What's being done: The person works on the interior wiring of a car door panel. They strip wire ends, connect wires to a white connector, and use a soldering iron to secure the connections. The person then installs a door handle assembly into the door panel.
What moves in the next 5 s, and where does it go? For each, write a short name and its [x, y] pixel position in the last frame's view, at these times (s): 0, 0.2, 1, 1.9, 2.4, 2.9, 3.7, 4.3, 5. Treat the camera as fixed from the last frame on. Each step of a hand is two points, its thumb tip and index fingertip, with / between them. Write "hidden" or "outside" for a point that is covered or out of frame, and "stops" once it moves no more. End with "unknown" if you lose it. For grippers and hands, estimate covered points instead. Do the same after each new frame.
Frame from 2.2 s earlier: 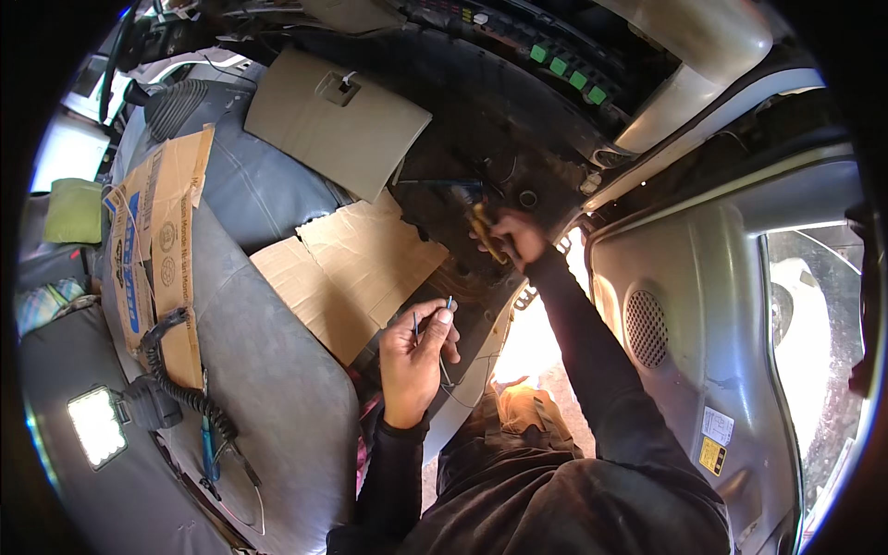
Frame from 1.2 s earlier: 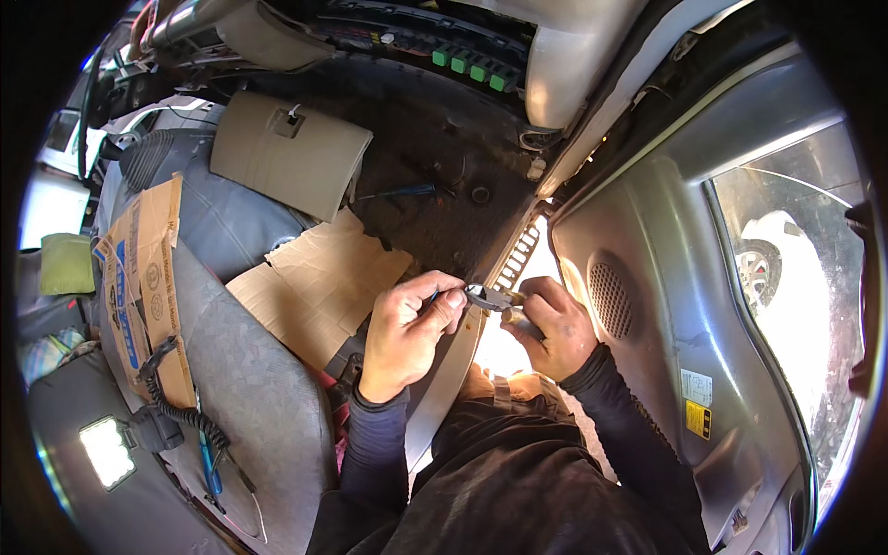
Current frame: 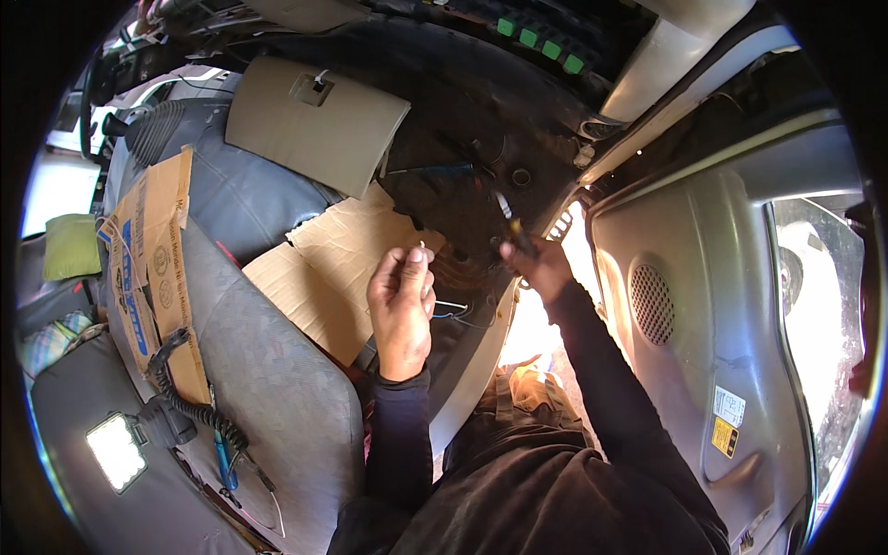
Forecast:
yellow-handled cutting pliers: [513, 226] [479, 278] [585, 278] [533, 212] [495, 214] [484, 199] [596, 330] [594, 357] [573, 344]
thin blue wire: [447, 308] [469, 302] [503, 294] [355, 178] [263, 155] [316, 313] [519, 345] [504, 342] [526, 398]
left hand: [416, 249]/[426, 257] [425, 237]/[438, 245] [430, 216]/[442, 224] [217, 135]/[233, 129] [112, 94]/[130, 84] [133, 258]/[169, 242] [546, 349]/[548, 335] [551, 344]/[550, 321] [542, 350]/[552, 346]
right hand: [499, 246]/[501, 254] [468, 321]/[481, 311] [587, 311]/[601, 300] [510, 235]/[515, 247] [466, 247]/[490, 243] [450, 218]/[454, 199] [579, 360]/[594, 328] [585, 382]/[602, 362] [574, 367]/[592, 359]

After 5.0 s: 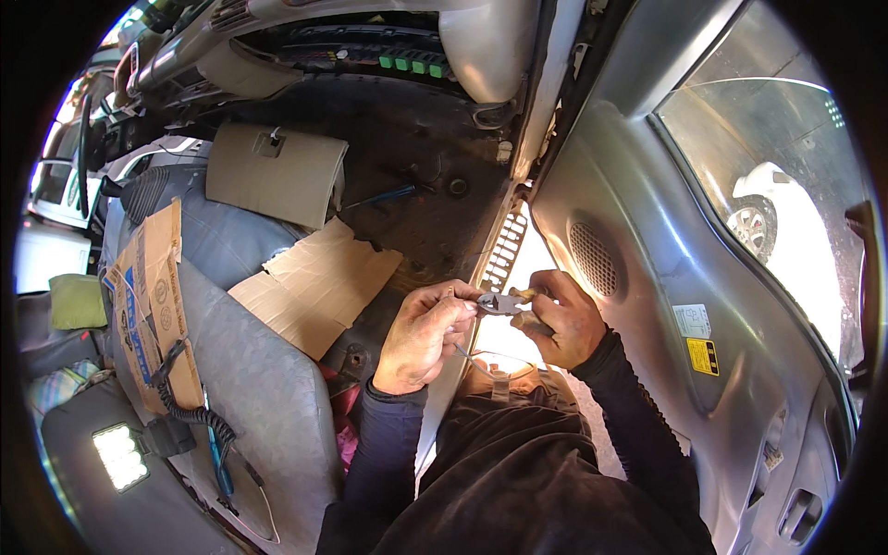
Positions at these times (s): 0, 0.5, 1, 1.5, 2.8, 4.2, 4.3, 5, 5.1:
yellow-handled cutting pliers: [511, 302] [478, 299] hidden hidden hidden hidden hidden hidden hidden
thin blue wire: [469, 354] [424, 310] [432, 323] hidden [616, 486] [734, 509] [733, 509] [724, 512] [724, 512]
white plastic connector: [771, 455] [771, 455] [771, 455] [771, 455] [771, 455] [755, 469] stops
left hand: [470, 304]/[482, 301] [452, 287]/[427, 311] [420, 272]/[426, 282] [609, 408]/[614, 403] [634, 496]/[639, 490] [732, 441]/[754, 438] stops
right hand: [516, 323]/[534, 314] [477, 317]/[487, 305] [470, 266]/[452, 240] [613, 409]/[623, 408] [625, 495]/[618, 494] [731, 498]/[751, 502] [733, 495]/[753, 499] stops

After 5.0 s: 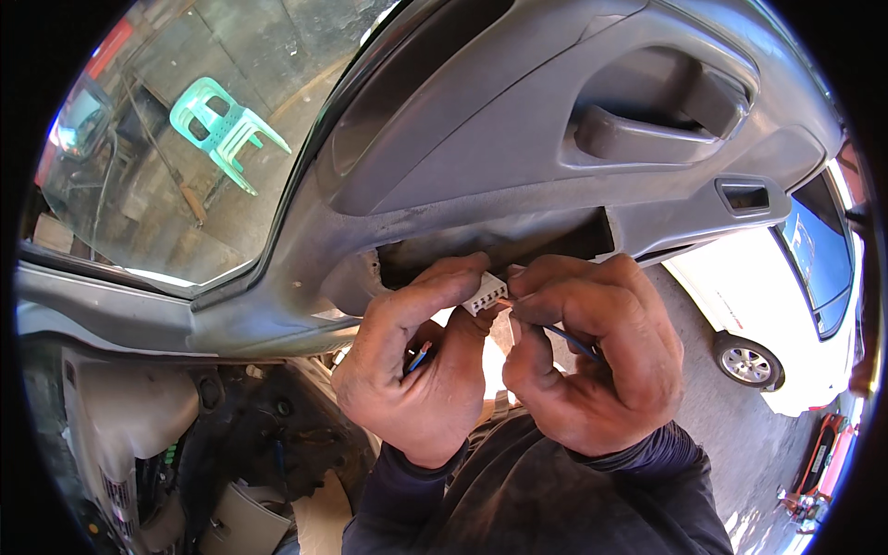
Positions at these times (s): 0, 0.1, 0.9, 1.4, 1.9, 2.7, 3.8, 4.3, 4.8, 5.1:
thin blue wire: [572, 341] [573, 341] [573, 343] [567, 344] [563, 346] [547, 349] hidden [527, 373] [518, 347] [531, 343]
white plastic connector: [486, 294] [487, 294] [486, 296] [486, 297] [486, 301] [488, 301] [476, 301] [466, 307] [468, 302] [473, 297]
left hand: [463, 299]/[453, 279] [466, 299]/[454, 281] [469, 297]/[454, 282] [472, 297]/[462, 284] [480, 303]/[462, 292] [487, 312]/[469, 302] [473, 314]/[463, 308] [479, 311]/[444, 306] [480, 311]/[441, 277] [431, 340]/[337, 292]
right hand: [528, 325]/[541, 300] [530, 327]/[541, 301] [525, 325]/[538, 300] [529, 324]/[538, 303] [518, 327]/[530, 295] [508, 329]/[518, 292] [499, 342]/[503, 301] [488, 350]/[504, 315] [495, 348]/[506, 305] [499, 443]/[549, 319]

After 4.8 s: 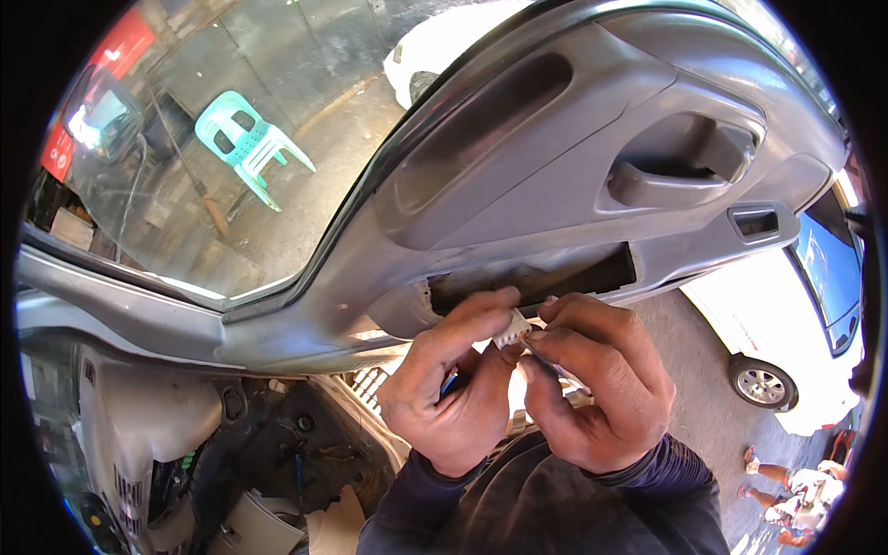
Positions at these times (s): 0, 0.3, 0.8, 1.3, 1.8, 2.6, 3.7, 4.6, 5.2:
thin blue wire: [551, 369] [559, 371] [552, 431] [572, 465] [575, 421] [559, 408] [493, 430] hidden hidden
left hand: [514, 336]/[484, 305] [471, 362]/[385, 315] [416, 373]/[406, 348] [395, 451]/[441, 419] [489, 475]/[526, 430] [538, 449]/[535, 440] [403, 417]/[407, 405] [399, 519]/[381, 513] outside
right hand: [529, 370]/[543, 331] [533, 455]/[581, 343] [635, 527]/[614, 495] [508, 529]/[496, 510] [518, 479]/[524, 463] [564, 456]/[561, 443] outside outside outside

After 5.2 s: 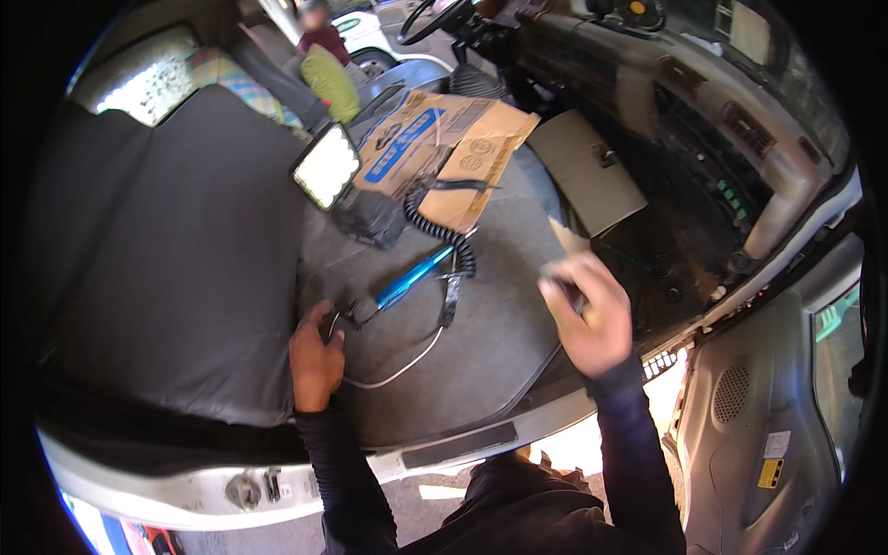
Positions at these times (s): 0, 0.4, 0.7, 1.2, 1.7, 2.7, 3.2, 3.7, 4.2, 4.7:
blue probe tool with coiled black cord: [412, 279] [412, 279] [576, 313] outside hidden outside outside outside outside outside
left hand: [334, 333]/[323, 305] [314, 302]/[294, 279] [356, 228]/[366, 192] [719, 443]/[731, 424] [708, 386]/[721, 377] [773, 542]/[788, 539] stops
right hand: [554, 287]/[555, 279] [417, 191]/[420, 185] [592, 258]/[625, 227] outside unknown

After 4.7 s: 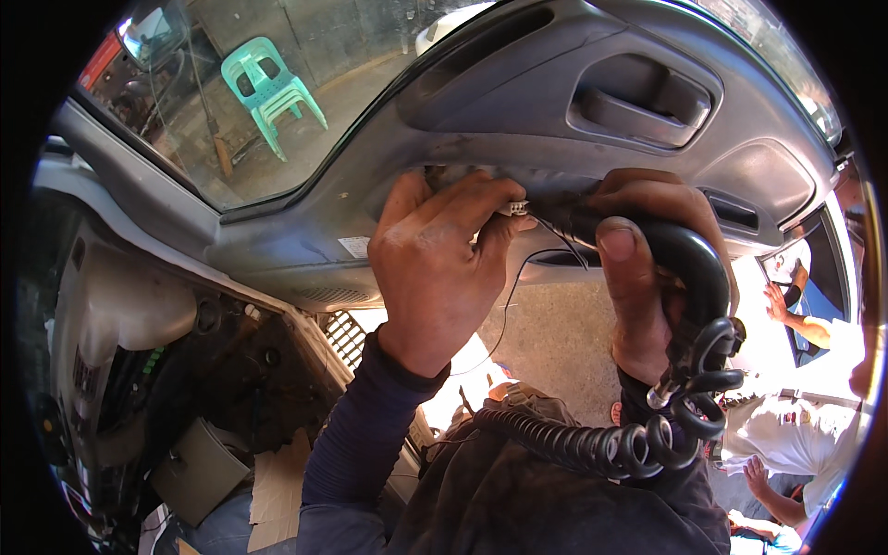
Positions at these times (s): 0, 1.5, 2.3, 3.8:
thin blue wire: [558, 253] [558, 253] [558, 253] [561, 285]
white plastic connector: [516, 208] [498, 214] stops
left hand: [504, 214]/[508, 192] [381, 545]/[417, 530] outside [397, 372]/[423, 344]

